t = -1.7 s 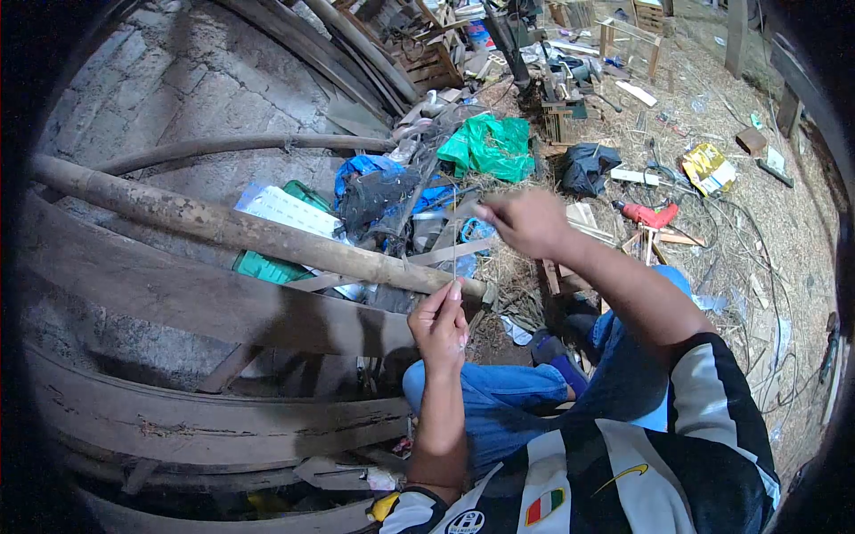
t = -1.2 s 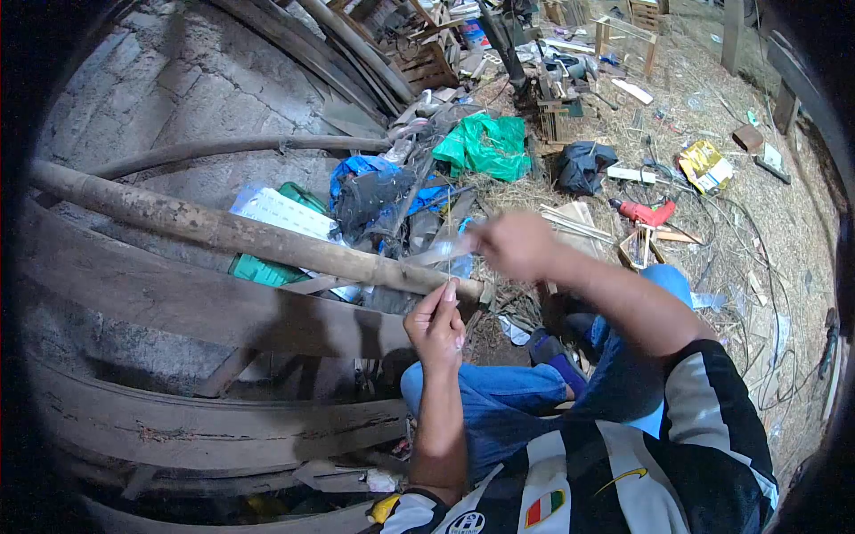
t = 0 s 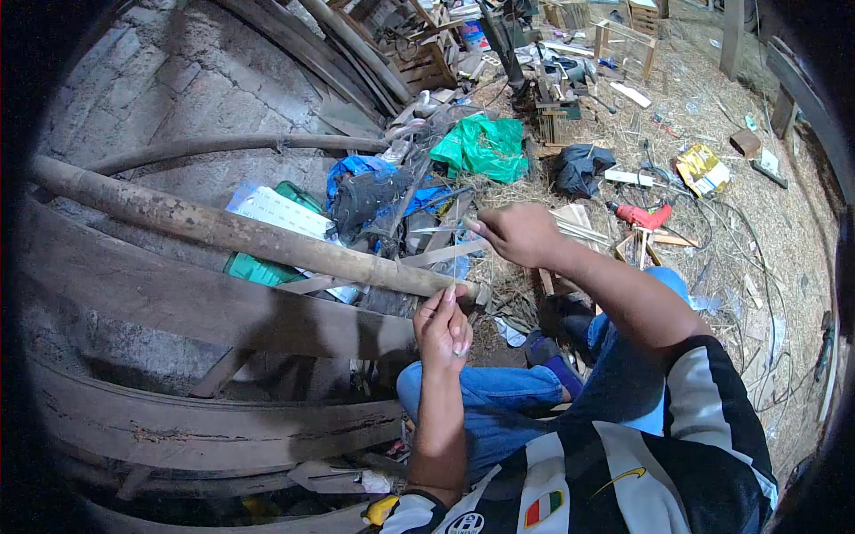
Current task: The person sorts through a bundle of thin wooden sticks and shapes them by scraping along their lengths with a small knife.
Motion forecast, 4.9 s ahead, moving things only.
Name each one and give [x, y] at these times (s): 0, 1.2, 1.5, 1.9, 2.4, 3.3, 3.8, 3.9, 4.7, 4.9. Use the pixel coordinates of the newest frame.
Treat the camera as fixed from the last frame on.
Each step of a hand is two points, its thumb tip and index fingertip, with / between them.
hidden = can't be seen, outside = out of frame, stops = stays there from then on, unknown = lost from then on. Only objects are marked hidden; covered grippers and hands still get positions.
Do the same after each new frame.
small knife: [461, 223] [670, 219] [669, 262] [653, 265] [642, 264] [642, 261] [644, 260] [643, 259] [620, 229] [600, 221]
thin wooden stick: [457, 250] [642, 226] [656, 261] [644, 268] stops
left hand: [447, 292]/[464, 290] [591, 211]/[587, 220] [630, 203]/[625, 209] [624, 225]/[622, 230] [619, 230]/[617, 237] [623, 238]/[621, 245] [615, 235]/[614, 241] [614, 235]/[613, 241] [590, 237]/[590, 241] [585, 236]/[585, 241]
right hand: [476, 236]/[486, 234] [659, 233]/[663, 227] [661, 266]/[663, 265] [653, 268]/[655, 272] [644, 272]/[647, 275] [642, 270]/[643, 272] [643, 265]/[644, 267] [643, 265]/[644, 266] [621, 234]/[625, 233] [607, 229]/[611, 229]

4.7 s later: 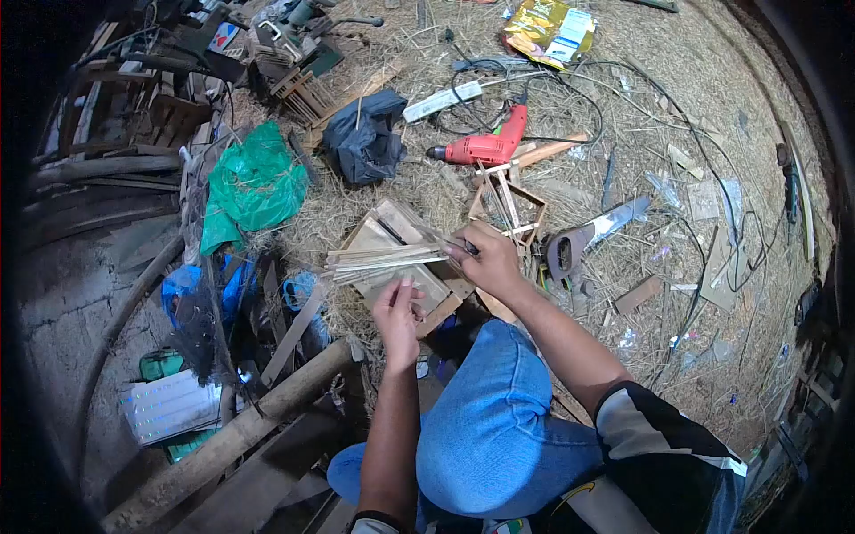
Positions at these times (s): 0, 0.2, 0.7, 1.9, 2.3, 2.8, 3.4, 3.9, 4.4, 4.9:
small knife: [449, 239] [409, 247] [398, 232] [415, 218] [412, 231] [405, 221] [434, 249] [440, 210] [445, 180] [384, 294]
thin wooden stick: hidden hidden hidden hidden hidden hidden hidden hidden [483, 180] [356, 319]
left hand: [408, 280]/[414, 278] [400, 281]/[406, 281] [423, 289]/[402, 267] [415, 289]/[390, 265] [390, 294]/[382, 275] [427, 308]/[408, 273] [379, 302]/[390, 293] [392, 273]/[399, 277] [390, 276]/[398, 279] [363, 327]/[371, 325]
right hand: [453, 248]/[459, 238] [427, 254]/[433, 246] [408, 248]/[419, 240] [418, 235]/[433, 236] [414, 255]/[429, 253] [427, 245]/[437, 250] [433, 261]/[435, 260] [440, 211]/[447, 210] [455, 202]/[458, 200] [407, 297]/[409, 289]

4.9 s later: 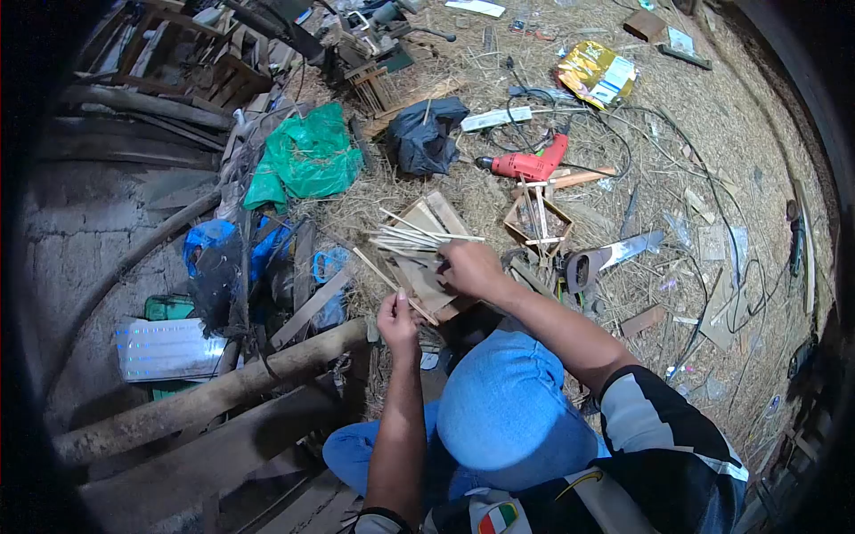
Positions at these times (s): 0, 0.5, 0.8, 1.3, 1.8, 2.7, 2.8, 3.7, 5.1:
small knife: [427, 264] [318, 262] [198, 364] [172, 429] [168, 408] [194, 436] [202, 444] [240, 444] [242, 282]
thin wooden stick: [394, 286] [330, 321] [252, 401] [238, 476] [228, 450] [206, 440] [203, 441] [198, 439] [326, 453]
left hand: [399, 294]/[406, 294] [332, 337]/[346, 327] [265, 422]/[278, 401] [246, 491]/[252, 476] [249, 471]/[257, 456] [230, 467]/[255, 466] [228, 469]/[252, 469] [230, 469]/[253, 471] [334, 457]/[344, 471]
right hand: [448, 270]/[450, 264] [306, 292]/[339, 260] [226, 401]/[254, 361] [204, 461]/[222, 459] [197, 449]/[217, 440] [220, 447]/[226, 428] [226, 450]/[228, 431] [249, 436]/[256, 418] [272, 280]/[285, 271]

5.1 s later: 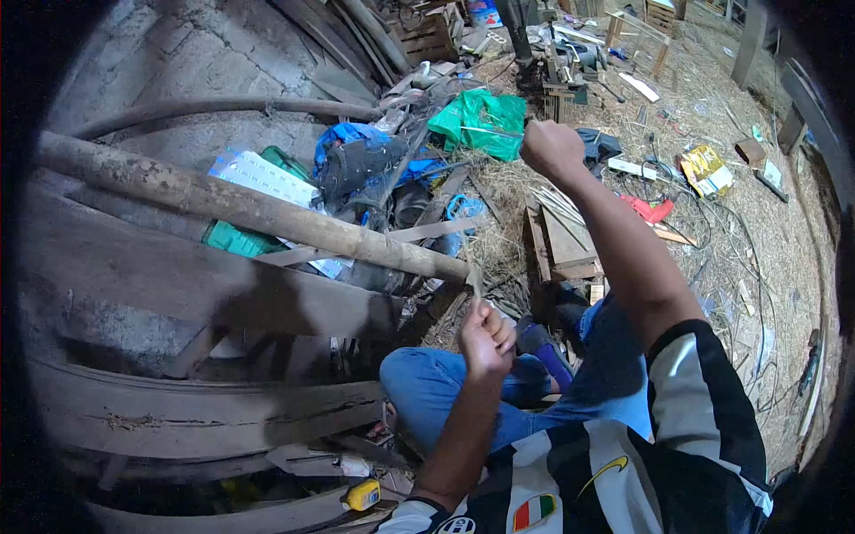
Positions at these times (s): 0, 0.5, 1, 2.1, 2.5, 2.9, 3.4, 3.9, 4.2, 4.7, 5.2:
small knife: [502, 132] [429, 256] [436, 251] [446, 231] [450, 204] [429, 274] [429, 260] [441, 233] [435, 281] [449, 229] [436, 256]
thin wooden stick: [477, 288] [424, 240] [437, 227] [450, 276] [433, 282] [426, 248] [434, 249] [432, 268] [435, 251] [446, 267] [435, 257]
left hand: [477, 298]/[484, 311] [429, 269]/[449, 277] [438, 255]/[454, 268] [446, 299]/[463, 307] [434, 305]/[449, 316] [436, 286]/[446, 298] [446, 283]/[451, 297] [438, 298]/[453, 308] [439, 284]/[457, 295] [447, 295]/[463, 310] [439, 291]/[459, 303]
right hand: [534, 141]/[537, 145] [465, 245]/[475, 240] [471, 231]/[479, 232] [479, 209]/[483, 210] [475, 205]/[484, 201] [463, 264]/[475, 257] [470, 238]/[480, 236] [472, 237]/[486, 235] [470, 267]/[481, 262] [481, 216]/[487, 217] [468, 249]/[480, 243]

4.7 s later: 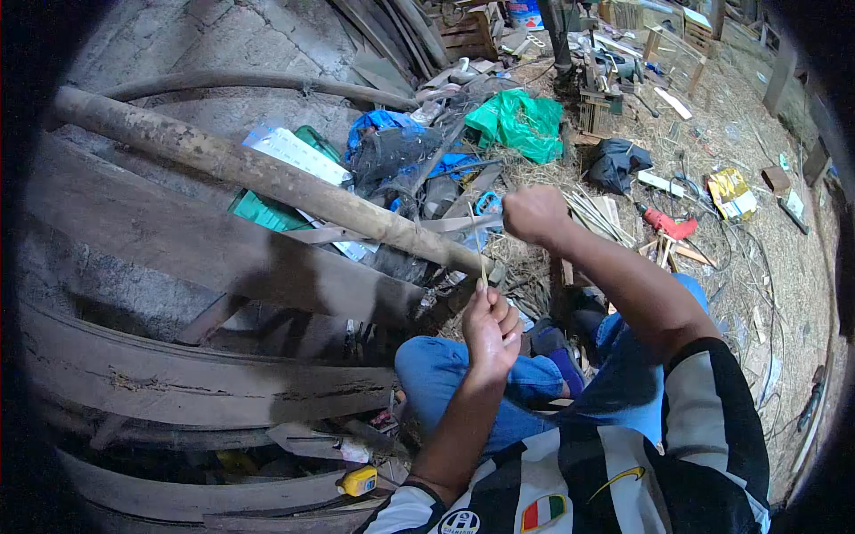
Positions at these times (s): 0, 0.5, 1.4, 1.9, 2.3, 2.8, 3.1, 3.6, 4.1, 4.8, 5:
small knife: [484, 220] [470, 244] [515, 192] [463, 268] [484, 216] [472, 251] [464, 274] [510, 201] [456, 228] [472, 190] [472, 184]
thin wooden stick: [480, 256] [469, 246] [489, 283] [465, 244] [487, 259] [466, 281] [470, 259] [464, 301] [405, 275] [460, 285] [465, 282]
left hand: [477, 284]/[492, 301] [470, 280]/[489, 293] [480, 305]/[499, 317] [469, 277]/[485, 285] [483, 285]/[498, 298] [462, 307]/[479, 316] [468, 287]/[477, 298] [452, 297]/[470, 306] [414, 270]/[432, 266] [442, 280]/[467, 294] [457, 280]/[470, 297]
right hand: [516, 211]/[521, 213] [502, 241]/[514, 237] [532, 185]/[538, 191] [495, 259]/[507, 256] [516, 210]/[522, 213] [521, 197]/[531, 199] [498, 265]/[508, 262] [516, 205]/[525, 208] [452, 237]/[461, 265] [490, 212]/[504, 204] [488, 200]/[497, 191]

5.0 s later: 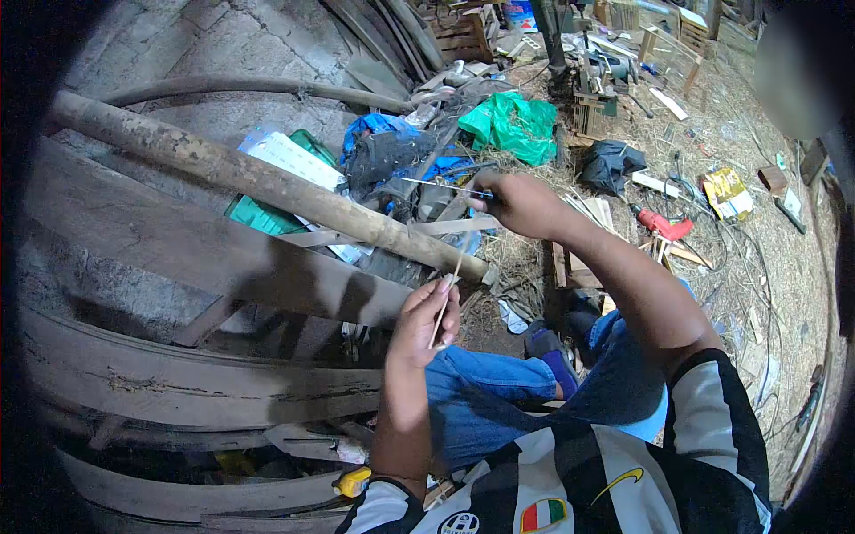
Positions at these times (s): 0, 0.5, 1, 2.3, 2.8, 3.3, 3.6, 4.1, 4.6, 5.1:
small knife: [458, 188] [444, 256] [456, 248] [450, 272] [469, 237] [465, 211] [431, 266] [440, 282] [442, 252] [440, 242]
thin wooden stick: [452, 286] [448, 235] [460, 239] [452, 255] [462, 290] [444, 282] [430, 274] [430, 268] [445, 276] [437, 273]
left hand: [443, 283]/[456, 300] [442, 264]/[458, 278] [457, 262]/[467, 277] [446, 279]/[465, 292] [456, 306]/[473, 318] [436, 307]/[457, 308] [424, 298]/[446, 299] [427, 293]/[449, 298] [437, 296]/[456, 308] [436, 301]/[457, 310]
right hand: [474, 204]/[483, 195] [475, 254]/[487, 248] [493, 234]/[500, 236] [486, 258]/[495, 256] [498, 238]/[502, 239] [475, 219]/[494, 219] [466, 267]/[478, 255] [466, 286]/[470, 270] [480, 252]/[482, 242] [472, 241]/[475, 231]

